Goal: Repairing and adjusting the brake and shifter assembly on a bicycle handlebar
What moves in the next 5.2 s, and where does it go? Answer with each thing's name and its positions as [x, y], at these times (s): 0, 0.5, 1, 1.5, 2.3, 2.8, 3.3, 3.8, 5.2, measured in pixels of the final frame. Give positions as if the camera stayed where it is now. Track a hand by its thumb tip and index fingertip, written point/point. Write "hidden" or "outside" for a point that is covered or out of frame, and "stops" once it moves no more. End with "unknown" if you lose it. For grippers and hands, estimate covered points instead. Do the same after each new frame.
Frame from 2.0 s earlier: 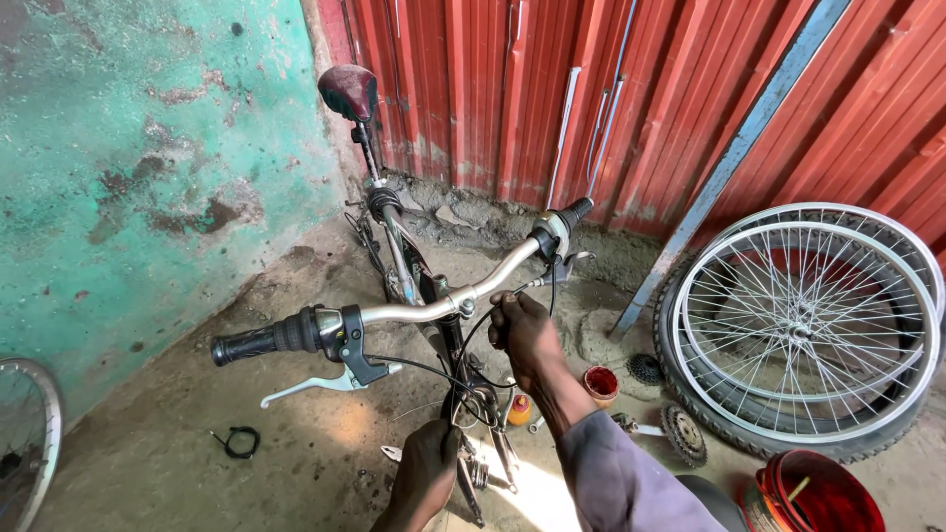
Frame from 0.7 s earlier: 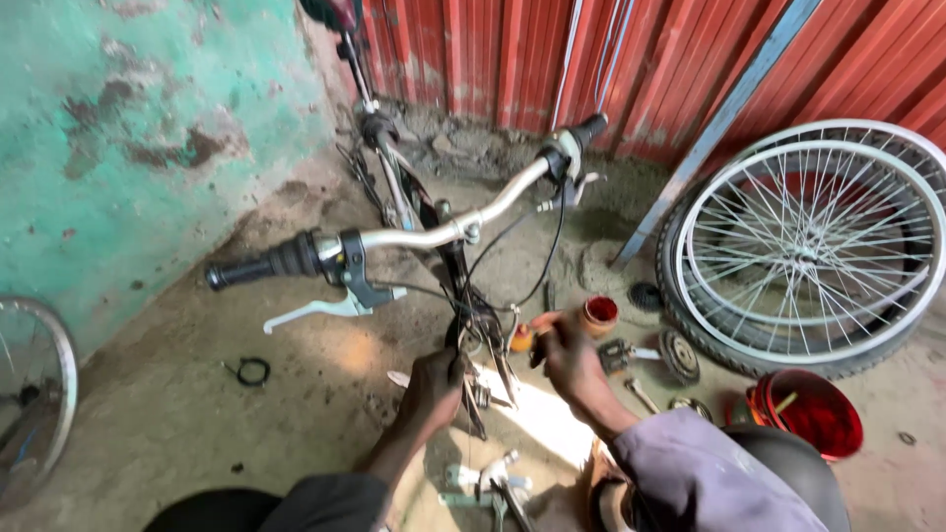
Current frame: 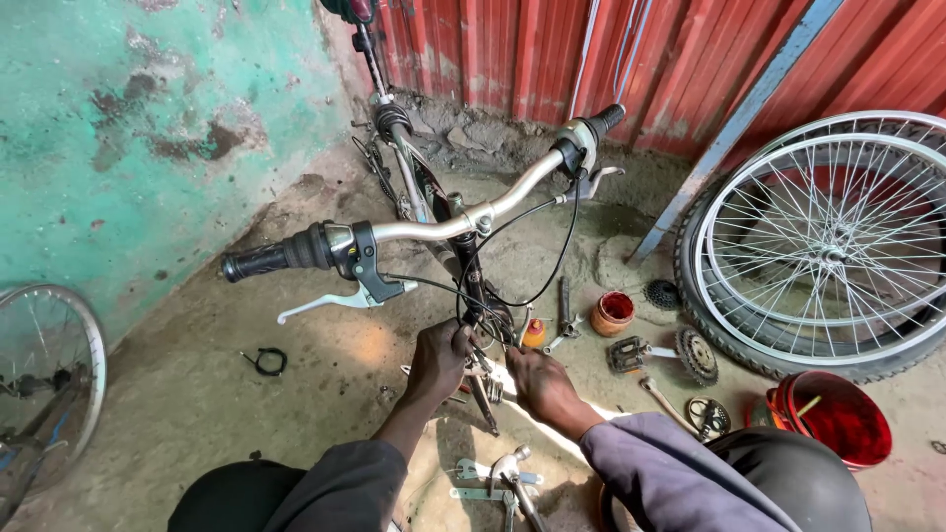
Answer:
black brake cable with metal end: [470, 260] [464, 274] [470, 272] [467, 273] [469, 269] [454, 277] [443, 275] [439, 285] [436, 291]
left hand: [463, 327]/[473, 346] [458, 325]/[453, 339] [457, 370]/[451, 369] [458, 366]/[462, 361] [436, 361]/[452, 354] [432, 408]/[429, 391] [430, 431]/[436, 419] [446, 462]/[452, 456] [443, 466]/[452, 457]
right hand: [523, 367]/[520, 354] [500, 339]/[504, 353] [496, 340]/[493, 356] [498, 343]/[502, 356] [504, 389]/[497, 393] [488, 416]/[484, 415] [479, 404]/[478, 411] [454, 410]/[451, 415] [446, 421]/[445, 422]

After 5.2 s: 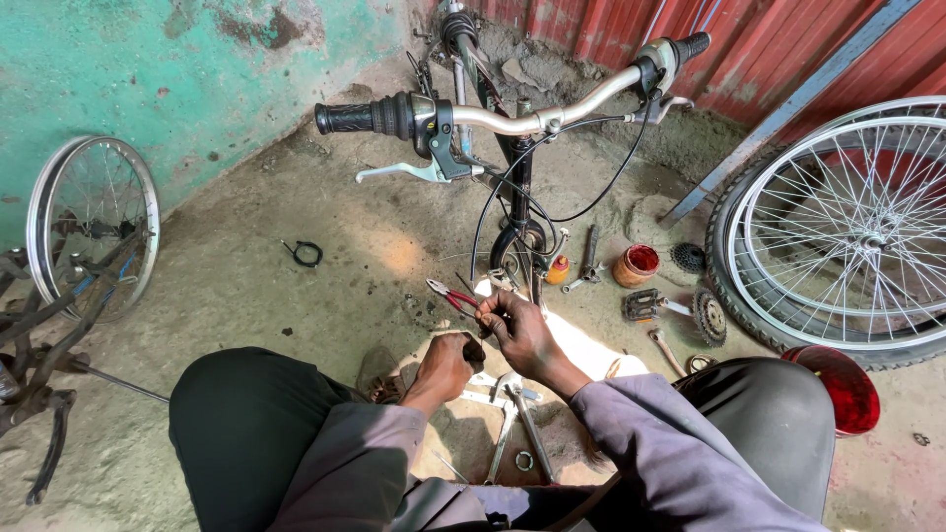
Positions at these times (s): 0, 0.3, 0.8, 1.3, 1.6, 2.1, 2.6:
black brake cable with metal end: [494, 189] [495, 194] [516, 200] [532, 189] [527, 189] [532, 189] [533, 184]
left hand: [463, 366]/[472, 360] [469, 363]/[471, 354] [466, 331]/[466, 324] [489, 309]/[481, 301] [487, 300]/[481, 296] [496, 307]/[489, 303] [496, 301]/[490, 300]
right hand: [480, 315]/[478, 317] [478, 316]/[477, 318] [492, 333]/[496, 331] [476, 340]/[479, 341] [480, 334]/[480, 336] [487, 332]/[487, 336] [503, 322]/[505, 327]

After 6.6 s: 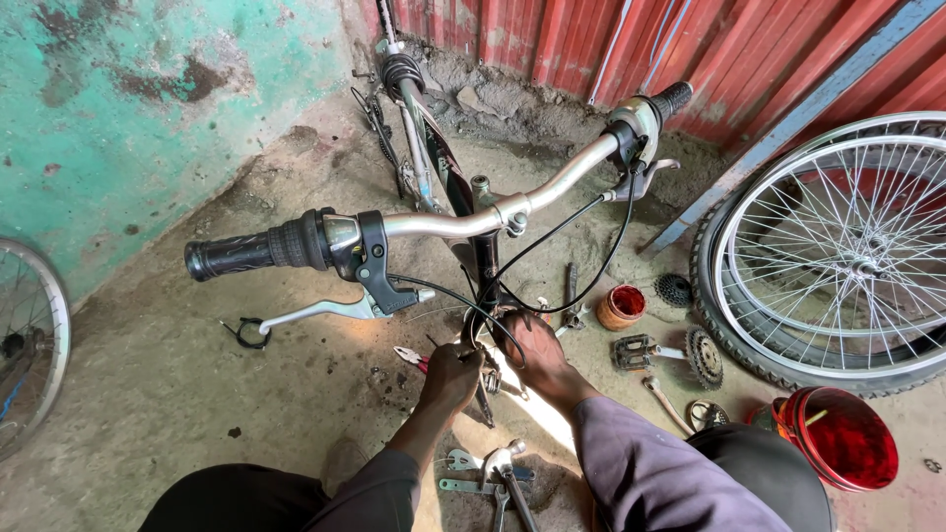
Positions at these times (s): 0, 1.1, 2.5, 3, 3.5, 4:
black bicycle frame with silver handlebar: [483, 241] [487, 241] [496, 238] [497, 241] [490, 242] [502, 239]
black brake cable with metal end: [503, 270] [509, 273] [533, 271] [538, 275] [530, 270] [539, 269]
left hand: [483, 354]/[479, 361] [483, 350]/[488, 353] [492, 353]/[492, 339] [502, 354]/[493, 344] [500, 335]/[501, 346] [491, 344]/[471, 340]
right hand: [498, 336]/[503, 338] [513, 332]/[510, 330] [516, 320]/[518, 312] [506, 304]/[513, 299] [515, 315]/[512, 304] [534, 312]/[544, 292]

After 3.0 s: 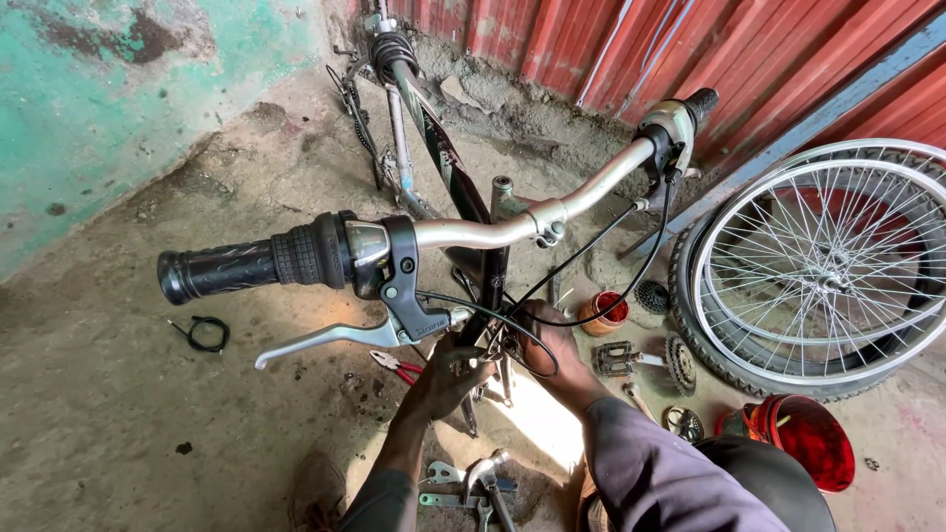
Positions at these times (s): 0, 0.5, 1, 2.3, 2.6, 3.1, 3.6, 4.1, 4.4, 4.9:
black bicycle frame with silver handlebar: [495, 254] [488, 255] [497, 251] [476, 254] [485, 253] [484, 251] [484, 251] [483, 251] [482, 248] [494, 257]
black brake cable with metal end: [532, 290] [525, 284] [534, 284] [500, 271] [523, 275] [518, 276] [518, 275] [515, 276] [515, 273] [531, 280]
left hand: [492, 372]/[482, 360] [492, 353]/[492, 363] [482, 361]/[459, 356] [467, 330]/[445, 336] [490, 372]/[455, 326] [485, 357]/[466, 340] [493, 364]/[461, 343] [490, 365]/[459, 347] [490, 363]/[446, 355] [499, 380]/[489, 341]
right hand: [505, 323]/[511, 316] [515, 335]/[509, 321] [526, 328]/[536, 307] [554, 306]/[559, 293] [561, 303]/[559, 308] [566, 299]/[556, 289] [557, 304]/[557, 284] [557, 317]/[551, 300] [528, 313]/[533, 320] [549, 338]/[535, 342]

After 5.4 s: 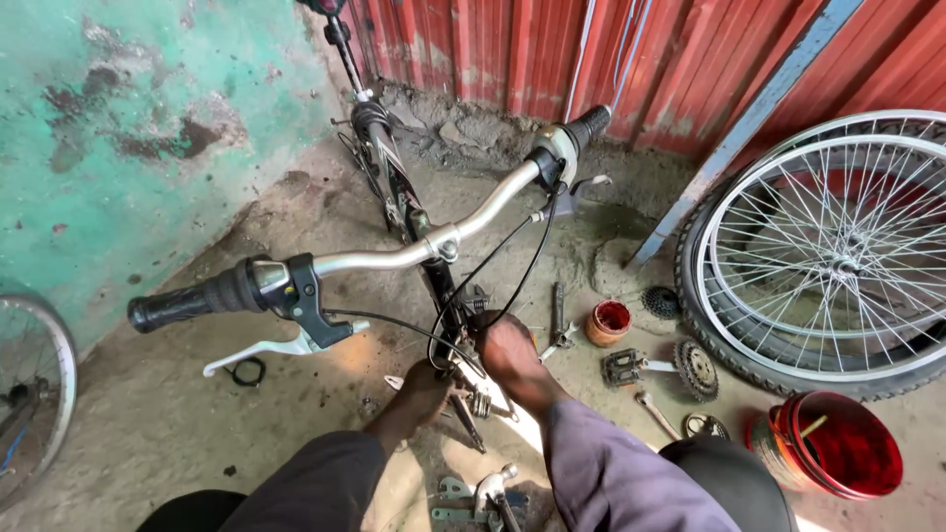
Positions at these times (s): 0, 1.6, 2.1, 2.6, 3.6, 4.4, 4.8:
black bicycle frame with silver handlebar: [435, 270] [445, 268] [448, 262] stops
left hand: [450, 376]/[461, 376] [458, 356]/[457, 371] [446, 382]/[437, 339] [453, 383]/[442, 349] [453, 378]/[461, 359] [454, 376]/[461, 353] [461, 370]/[457, 363]
right hand: [479, 334]/[496, 322] [505, 327]/[500, 315] [489, 337]/[486, 332] [515, 328]/[518, 322] [506, 336]/[501, 338] [534, 333]/[524, 318] [534, 345]/[531, 330]

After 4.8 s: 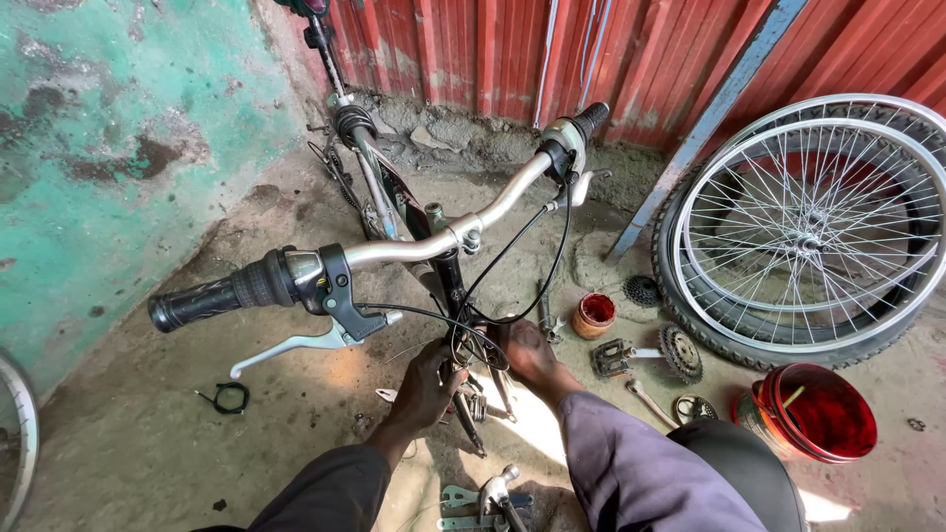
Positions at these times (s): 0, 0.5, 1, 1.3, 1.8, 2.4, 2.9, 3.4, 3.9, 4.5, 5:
right hand: [530, 342]/[526, 327] [499, 340]/[495, 332] [505, 331]/[503, 317] [569, 305]/[570, 319] [524, 363]/[529, 365] [504, 339]/[508, 323] [509, 339]/[514, 326] [512, 330]/[517, 326] [509, 327]/[517, 326] [507, 332]/[512, 332] [519, 321]/[515, 326]

